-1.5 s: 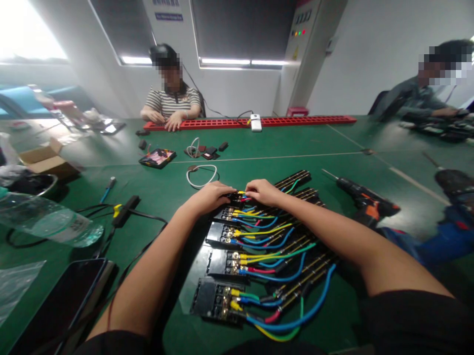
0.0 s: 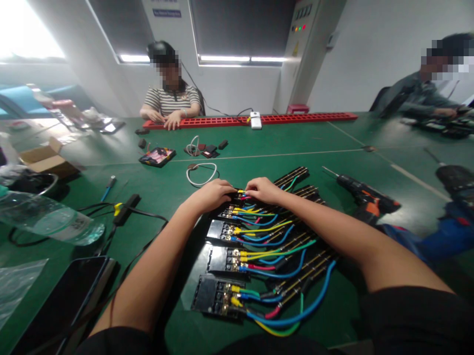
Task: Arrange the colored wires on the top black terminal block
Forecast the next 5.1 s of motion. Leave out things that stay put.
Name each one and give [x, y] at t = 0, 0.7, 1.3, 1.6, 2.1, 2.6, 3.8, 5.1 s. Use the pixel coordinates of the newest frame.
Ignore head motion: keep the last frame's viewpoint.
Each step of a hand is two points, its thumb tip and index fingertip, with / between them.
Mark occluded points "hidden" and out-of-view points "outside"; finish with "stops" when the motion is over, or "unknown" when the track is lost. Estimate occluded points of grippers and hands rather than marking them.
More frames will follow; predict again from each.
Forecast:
left hand: [230, 198]/[238, 192] [230, 198]/[238, 192] [230, 198]/[238, 192] [233, 198]/[238, 192] [234, 198]/[238, 193] [228, 194]/[233, 186] [190, 214]/[187, 215] [233, 199]/[233, 199]
right hand: [246, 193]/[246, 195] [245, 193]/[245, 195] [248, 193]/[247, 195] [248, 194]/[249, 195] [248, 194]/[248, 195] [247, 195]/[247, 195] [253, 192]/[253, 190] [272, 191]/[271, 191]

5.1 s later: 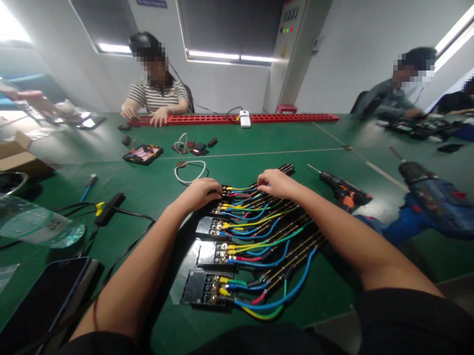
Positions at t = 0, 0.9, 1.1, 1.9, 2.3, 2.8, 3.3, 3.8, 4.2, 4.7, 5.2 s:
yellow-green wire: hidden hidden hidden hidden hidden hidden [255, 208] [255, 208] [258, 196] [255, 193] [239, 190]
right hand: [259, 188]/[259, 187] [242, 200]/[242, 201] [243, 199]/[244, 200] [244, 192]/[248, 192] [246, 196]/[248, 198] [261, 184]/[259, 185] [273, 187]/[272, 188] [271, 186]/[272, 188] [279, 185]/[275, 187] [266, 189]/[267, 191] [241, 191]/[242, 192]

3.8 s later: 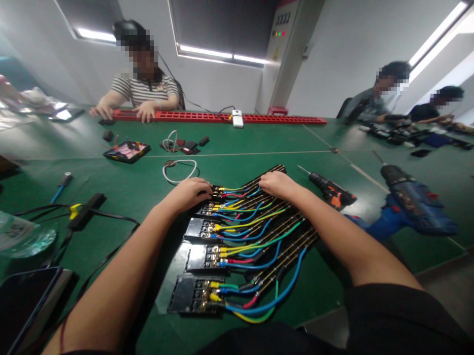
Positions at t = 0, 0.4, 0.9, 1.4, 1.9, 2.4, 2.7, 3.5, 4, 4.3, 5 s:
yellow-green wire: [247, 208] [250, 197] [247, 194] [231, 190] stops
left hand: [211, 196]/[212, 196] [211, 196]/[212, 196] [211, 196]/[212, 196] [211, 196]/[213, 195] [213, 194]/[215, 193] [215, 193]/[218, 192] [215, 191]/[218, 190] [221, 194]/[220, 193] [223, 194]/[223, 196] [222, 194]/[223, 195] [207, 196]/[214, 188]
right hand: [263, 187]/[264, 189] [271, 186]/[267, 188] [258, 190]/[259, 191] [233, 192]/[234, 193] [233, 190]/[234, 192] stops

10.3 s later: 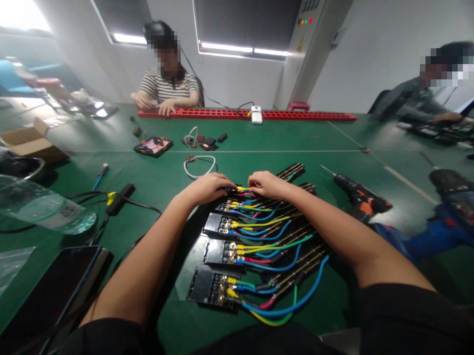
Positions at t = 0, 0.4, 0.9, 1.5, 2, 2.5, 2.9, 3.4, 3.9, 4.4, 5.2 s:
left hand: [227, 192]/[237, 188] [227, 193]/[236, 187] [227, 193]/[236, 189] [227, 193]/[235, 190] [227, 193]/[236, 190] [226, 193]/[235, 191] [227, 193]/[235, 191] [228, 192]/[236, 190] [229, 193]/[237, 190] [228, 189]/[232, 185] [177, 201]/[180, 199]
right hand: [251, 189]/[251, 190] [249, 188]/[249, 189] [247, 188]/[248, 189] [248, 189]/[248, 190] [248, 189]/[248, 190] [249, 189]/[248, 190] [251, 189]/[250, 187] [254, 198]/[256, 201] [254, 187]/[255, 189] stops

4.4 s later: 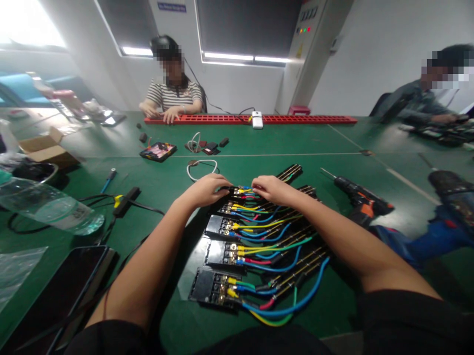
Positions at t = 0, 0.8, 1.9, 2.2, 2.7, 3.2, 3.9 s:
left hand: [229, 191]/[233, 188] [180, 204]/[183, 202] [185, 209]/[187, 210] [186, 206]/[189, 208] [194, 203]/[193, 207] [195, 205]/[197, 205] [201, 197]/[204, 196]

